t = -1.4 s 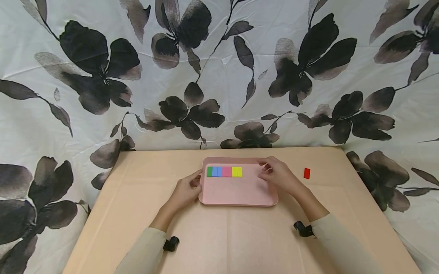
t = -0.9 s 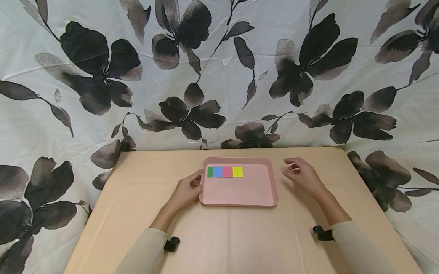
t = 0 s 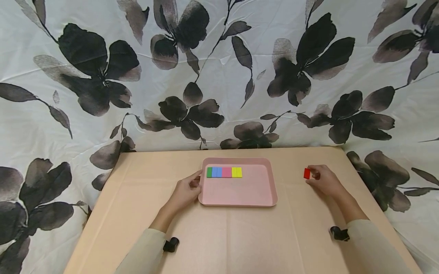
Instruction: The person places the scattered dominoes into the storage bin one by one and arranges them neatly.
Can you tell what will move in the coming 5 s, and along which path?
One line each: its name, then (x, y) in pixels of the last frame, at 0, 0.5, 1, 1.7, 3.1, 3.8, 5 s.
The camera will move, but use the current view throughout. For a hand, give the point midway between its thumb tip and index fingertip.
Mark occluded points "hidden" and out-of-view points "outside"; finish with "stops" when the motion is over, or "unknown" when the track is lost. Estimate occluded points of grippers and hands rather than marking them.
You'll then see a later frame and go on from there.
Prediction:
red domino: (307, 174) (307, 173) (304, 173) (284, 168) (247, 168) stops
right hand: (308, 175) (306, 175) (303, 175) (284, 170) (243, 170) stops

